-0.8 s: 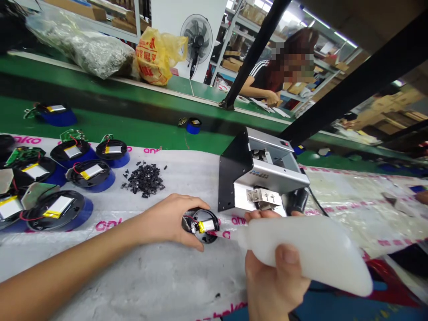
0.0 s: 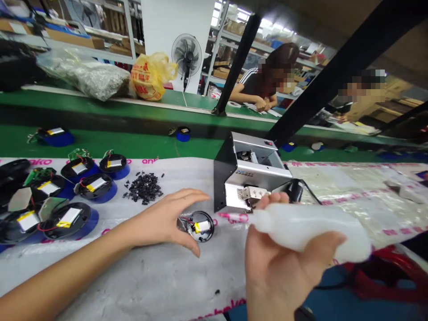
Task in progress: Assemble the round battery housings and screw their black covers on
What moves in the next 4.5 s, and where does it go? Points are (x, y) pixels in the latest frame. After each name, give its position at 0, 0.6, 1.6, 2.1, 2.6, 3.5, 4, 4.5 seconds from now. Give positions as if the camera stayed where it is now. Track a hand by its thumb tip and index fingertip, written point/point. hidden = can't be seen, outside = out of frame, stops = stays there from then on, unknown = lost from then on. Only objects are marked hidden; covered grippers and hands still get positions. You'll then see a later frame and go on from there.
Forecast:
white glue bottle with pink nozzle: (309, 230) (194, 172) (193, 177) stops
round battery housing with circuit board: (200, 226) (204, 224) (190, 231) (189, 229) (183, 232) (194, 223) (194, 228) (194, 230)
left hand: (203, 254)/(213, 199) (200, 180)/(197, 161) (168, 196)/(164, 196) (169, 202)/(168, 205) (172, 209)/(172, 209) (205, 248)/(206, 204) (197, 236)/(198, 212) (196, 225)/(199, 214)
right hand: (329, 225)/(299, 202) (191, 212)/(182, 207) (184, 215)/(168, 213) (184, 214)/(172, 213) (183, 216)/(173, 213) (203, 228)/(201, 207) (206, 243)/(209, 221) (204, 246)/(206, 222)

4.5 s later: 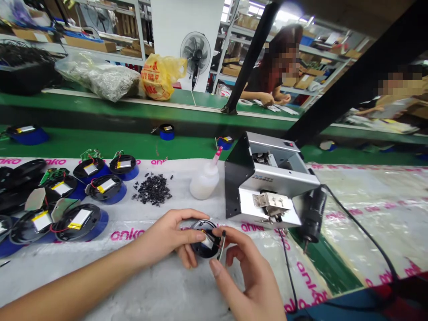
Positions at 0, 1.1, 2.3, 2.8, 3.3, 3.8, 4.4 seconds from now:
left hand: (209, 234)/(210, 220) (210, 240)/(213, 223) (207, 239)/(213, 220) (207, 233)/(210, 218) (220, 234)/(207, 220) (217, 234)/(208, 222) (214, 234)/(208, 229)
right hand: (218, 258)/(219, 231) (208, 247)/(201, 235) (219, 247)/(201, 240) (212, 243)/(202, 235) (227, 257)/(220, 243) (296, 164)/(296, 157) (229, 264)/(227, 224)

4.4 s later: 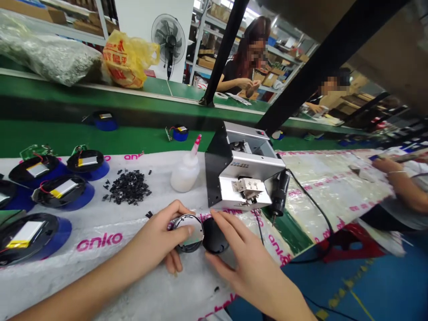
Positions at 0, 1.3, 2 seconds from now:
round battery housing with circuit board: (187, 233) (176, 237) (174, 237)
round black cover: (215, 235) (186, 236) (181, 236)
left hand: (196, 225)/(190, 221) (177, 233)/(188, 223) (175, 237)/(191, 221)
right hand: (212, 250)/(209, 213) (187, 259)/(172, 217) (184, 253)/(172, 219)

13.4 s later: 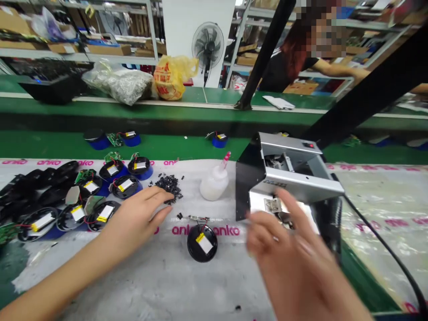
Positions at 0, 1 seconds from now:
white glue bottle with pink nozzle: (215, 182) (261, 243)
left hand: (170, 202)/(174, 198) (194, 234)/(205, 235)
right hand: (277, 207)/(263, 179) (281, 258)/(321, 178)

